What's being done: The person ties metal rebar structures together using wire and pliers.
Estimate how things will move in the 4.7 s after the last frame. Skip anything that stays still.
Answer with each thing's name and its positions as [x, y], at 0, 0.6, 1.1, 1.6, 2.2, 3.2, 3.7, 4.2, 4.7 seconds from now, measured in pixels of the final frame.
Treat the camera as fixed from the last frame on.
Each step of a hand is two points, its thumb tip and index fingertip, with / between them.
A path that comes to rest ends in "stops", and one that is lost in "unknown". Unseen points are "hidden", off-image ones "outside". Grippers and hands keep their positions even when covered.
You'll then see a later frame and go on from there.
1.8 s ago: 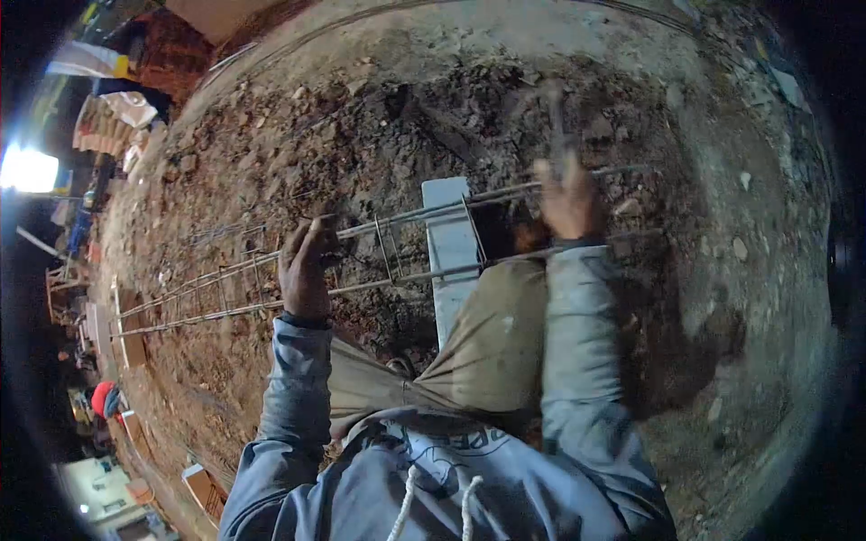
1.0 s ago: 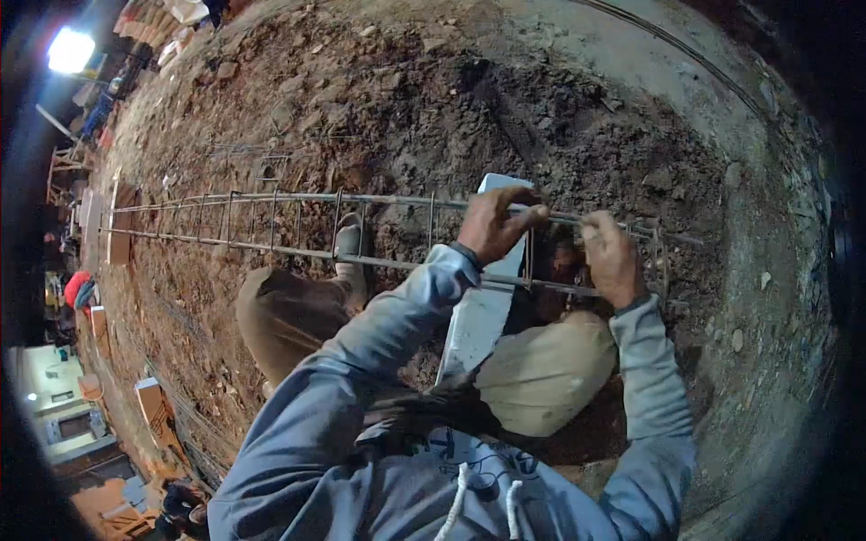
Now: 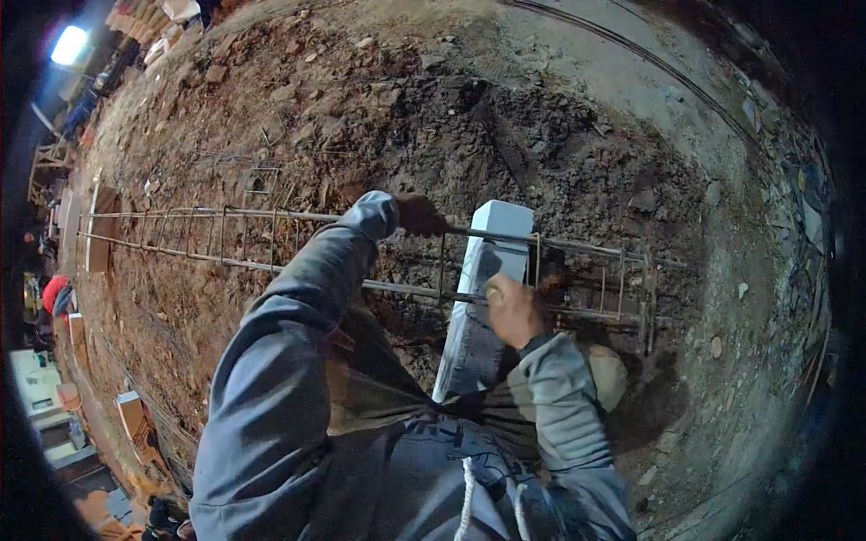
left hand: [451, 222]/[426, 232] [455, 230]/[433, 233] [445, 226]/[434, 225] [456, 198]/[449, 205] [442, 197]/[439, 189] [444, 214]/[439, 209] [437, 218]/[429, 209] [443, 220]/[430, 218] [437, 223]/[436, 217]
right hand: [493, 287]/[490, 286] [492, 288]/[486, 286] [463, 241]/[454, 240] [457, 221]/[459, 235] [471, 215]/[472, 214] [450, 217]/[457, 213] [455, 193]/[453, 186] [466, 206]/[465, 206] [468, 239]/[470, 237]

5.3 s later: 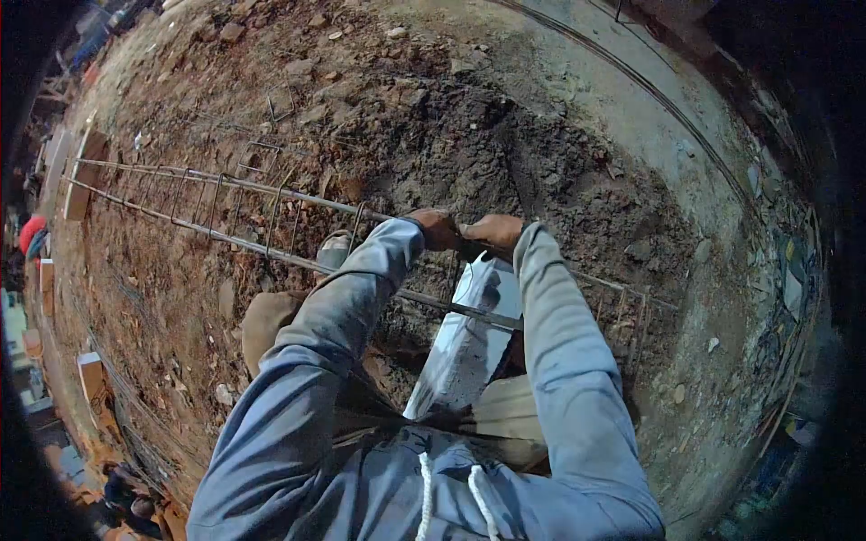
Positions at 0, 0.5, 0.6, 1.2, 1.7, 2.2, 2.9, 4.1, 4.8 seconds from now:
left hand: [456, 244]/[440, 240] [452, 243]/[449, 241] [454, 243]/[453, 245] [444, 240]/[440, 235] [461, 220]/[450, 217] [464, 233]/[456, 229] [452, 236]/[456, 230] [468, 234]/[440, 199] [461, 236]/[424, 189]
right hand: [460, 232]/[471, 246] [461, 228]/[472, 228] [462, 231]/[472, 228] [464, 233]/[471, 228] [478, 230]/[483, 232] [480, 234]/[483, 235] [479, 257]/[495, 248] [477, 211]/[472, 205] [462, 201]/[457, 197]

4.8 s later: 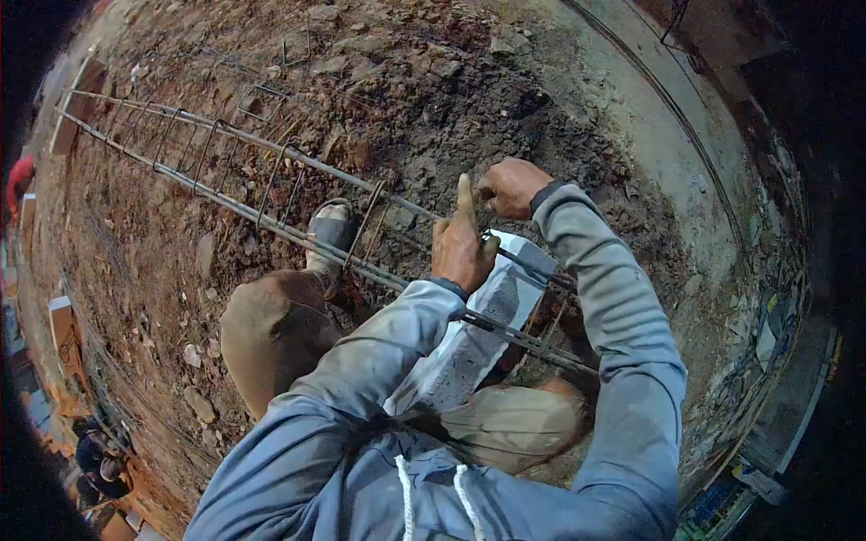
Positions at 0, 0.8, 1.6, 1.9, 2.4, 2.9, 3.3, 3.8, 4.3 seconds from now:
metal pincer pliers: hidden hidden [660, 348] [615, 257] [533, 214] [517, 203] [515, 201] [517, 265] [551, 275]
thin tie wire: [483, 216] [500, 229] [494, 236] [491, 238] [491, 238] [491, 238] [490, 233] [496, 244] hidden
left hand: [489, 243]/[460, 182] [492, 238]/[481, 226] [497, 239]/[479, 215] [478, 260]/[446, 242] [501, 246]/[486, 261] [498, 246]/[487, 258] [498, 248]/[484, 258] [484, 270]/[463, 261] [556, 273]/[561, 246]
right hand: [496, 203]/[490, 197] [528, 237]/[530, 234] [646, 363]/[657, 357] [625, 291]/[626, 269] [588, 208]/[551, 183] [569, 185]/[536, 167] [570, 179]/[572, 177] [532, 306]/[545, 304] [568, 303]/[591, 270]

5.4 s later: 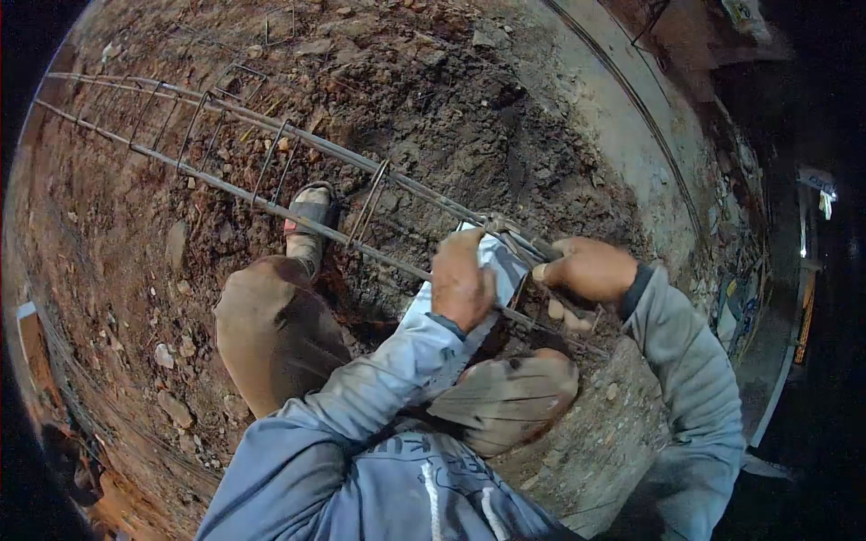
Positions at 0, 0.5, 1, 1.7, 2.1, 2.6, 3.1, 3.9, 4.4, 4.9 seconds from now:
metal pincer pliers: [528, 253] [480, 274] [563, 255] [534, 260] [475, 280] [559, 274] [554, 288] [539, 264] [564, 260] [548, 259]
left hand: [484, 266]/[481, 232] [456, 249]/[472, 219] [545, 261]/[554, 241] [491, 235]/[506, 200] [437, 200]/[437, 183] [543, 279]/[560, 252] [538, 289]/[551, 273] [511, 289]/[525, 248] [551, 270]/[559, 244] [531, 279]/[538, 236]
right hand: [541, 275]/[545, 293] [456, 334]/[469, 316] [571, 262]/[597, 251] [538, 298]/[546, 314] [460, 321]/[475, 314] [559, 297]/[590, 274] [545, 306]/[548, 317] [564, 268]/[582, 274] [557, 287]/[583, 258] [567, 288]/[580, 284]

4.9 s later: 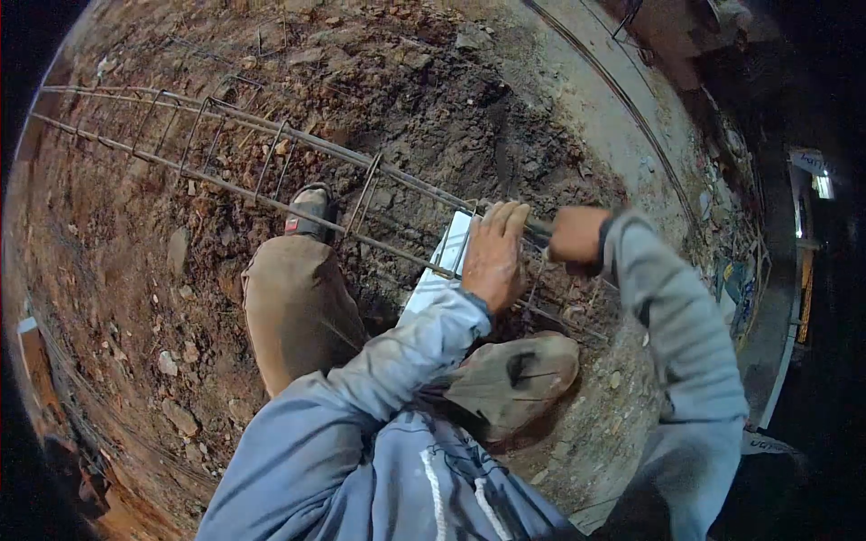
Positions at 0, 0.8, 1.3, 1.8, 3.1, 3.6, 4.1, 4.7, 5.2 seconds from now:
metal pincer pliers: [536, 233] [496, 222] [468, 258] [546, 242] [541, 214] [564, 216] [554, 200] [524, 206] [511, 193]
left hand: [522, 253]/[524, 210] [451, 213]/[452, 211] [458, 210]/[457, 213] [526, 260]/[540, 226] [558, 226]/[558, 208] [555, 235]/[563, 198] [543, 224]/[558, 175] [361, 80]/[357, 75] [326, 74]/[339, 73]
right hand: [556, 259]/[568, 255] [499, 260]/[498, 275] [439, 312]/[452, 300] [544, 270]/[560, 269] [574, 218]/[579, 208] [575, 247]/[587, 234] [574, 200]/[581, 197] [575, 227]/[588, 208] [564, 240]/[575, 205]

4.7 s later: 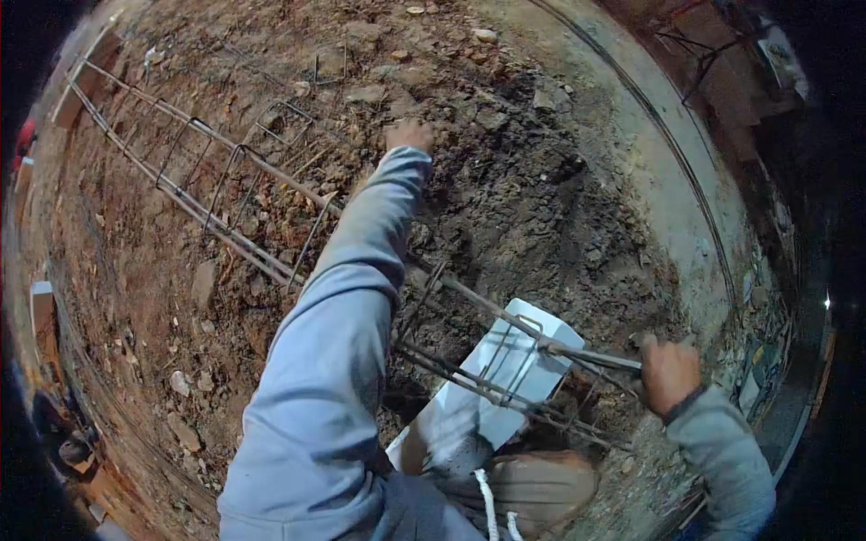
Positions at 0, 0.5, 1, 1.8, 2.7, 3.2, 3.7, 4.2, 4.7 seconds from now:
metal pincer pliers: [595, 361] [587, 357] [589, 352] [598, 349] [640, 424] [649, 444] [642, 452] stops
thin tie wire: hidden hidden [395, 124] [456, 115] hidden hidden hidden [596, 478] [582, 367]
left hand: [427, 140]/[423, 132] [387, 122]/[402, 122] [372, 121]/[392, 128] [445, 129]/[446, 128] unknown
right hand: [638, 378]/[656, 357] [624, 403]/[646, 360] [625, 377]/[651, 360] [653, 343]/[641, 315] unknown

